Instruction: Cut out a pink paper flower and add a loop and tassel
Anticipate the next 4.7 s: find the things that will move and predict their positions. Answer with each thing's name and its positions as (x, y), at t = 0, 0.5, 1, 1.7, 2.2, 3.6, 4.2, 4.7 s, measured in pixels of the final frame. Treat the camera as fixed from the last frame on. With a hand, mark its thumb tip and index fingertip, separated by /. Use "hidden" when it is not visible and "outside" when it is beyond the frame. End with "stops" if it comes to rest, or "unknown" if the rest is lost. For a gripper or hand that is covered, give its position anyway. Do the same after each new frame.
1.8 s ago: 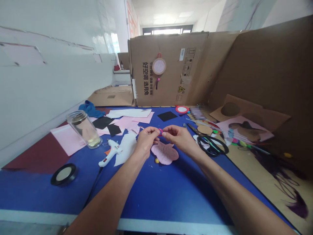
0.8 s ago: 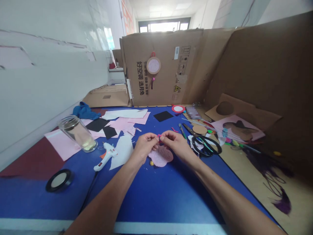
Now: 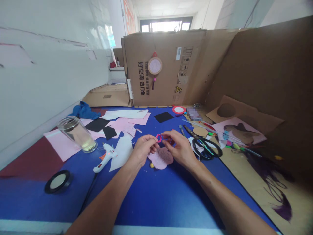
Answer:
small magenta pipe-cleaner loop: (159, 138) (163, 137) (162, 138) (162, 142) (163, 143) (164, 144) stops
right hand: (164, 141)/(160, 137) (162, 137)/(163, 139) (164, 136)/(165, 140) (163, 139)/(165, 143) (163, 139)/(165, 143) (163, 138)/(165, 144) stops

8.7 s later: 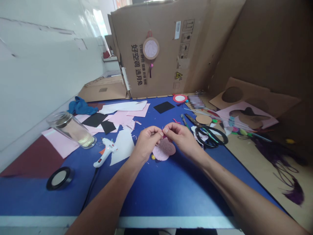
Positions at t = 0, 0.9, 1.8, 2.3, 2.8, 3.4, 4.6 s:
small magenta pipe-cleaner loop: (163, 134) (164, 133) (165, 135) (163, 135) (163, 135) (162, 130) (158, 129)
left hand: (164, 133)/(162, 137) (164, 133)/(162, 136) (165, 134)/(163, 137) (164, 134)/(162, 137) (164, 133)/(161, 136) (161, 133)/(159, 133) (159, 129)/(156, 130)

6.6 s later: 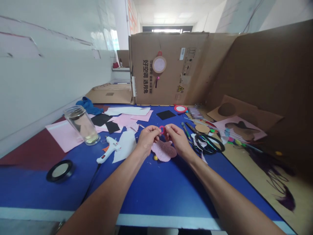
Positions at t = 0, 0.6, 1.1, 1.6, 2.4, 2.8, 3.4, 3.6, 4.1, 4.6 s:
left hand: (161, 132)/(160, 132) (163, 129)/(160, 132) (162, 128)/(158, 130) (161, 127)/(159, 130) (162, 129)/(159, 131) (162, 126)/(160, 128) (160, 129)/(159, 130) (161, 127)/(160, 128) (156, 137)/(154, 140) (160, 133)/(160, 132)
right hand: (165, 125)/(165, 132) (163, 127)/(165, 133) (160, 129)/(161, 134) (160, 129)/(161, 134) (160, 129)/(162, 134) (160, 131)/(162, 135) (159, 133)/(161, 137) (161, 130)/(163, 134) (165, 129)/(168, 134) (163, 129)/(167, 133)

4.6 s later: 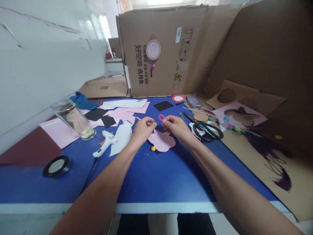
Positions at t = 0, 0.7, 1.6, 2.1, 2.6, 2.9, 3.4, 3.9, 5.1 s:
left hand: (156, 125)/(156, 123) (155, 119)/(155, 122) (157, 119)/(157, 122) (154, 119)/(154, 121) (157, 121)/(158, 124) (157, 122)/(158, 125) (152, 117)/(154, 119) (146, 123)/(147, 121) (150, 121)/(149, 120)
right hand: (158, 120)/(163, 124) (160, 120)/(162, 122) (159, 121)/(160, 122) (160, 119)/(161, 121) (159, 120)/(163, 125) (160, 121)/(164, 125) (164, 115)/(166, 119) (163, 116)/(166, 120) (163, 118)/(167, 121)

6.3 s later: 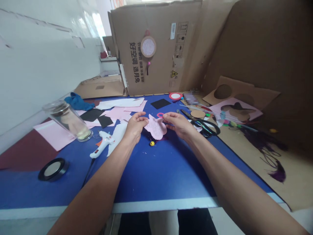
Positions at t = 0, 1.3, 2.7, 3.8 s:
small magenta pipe-cleaner loop: (160, 115) (157, 114) (166, 109) (170, 106)
left hand: (149, 122)/(145, 114) (154, 118)/(152, 119) (153, 118)/(152, 118) (158, 119)/(156, 120)
right hand: (161, 116)/(164, 119) (159, 114)/(160, 118) (169, 109)/(173, 108) (172, 104)/(170, 104)

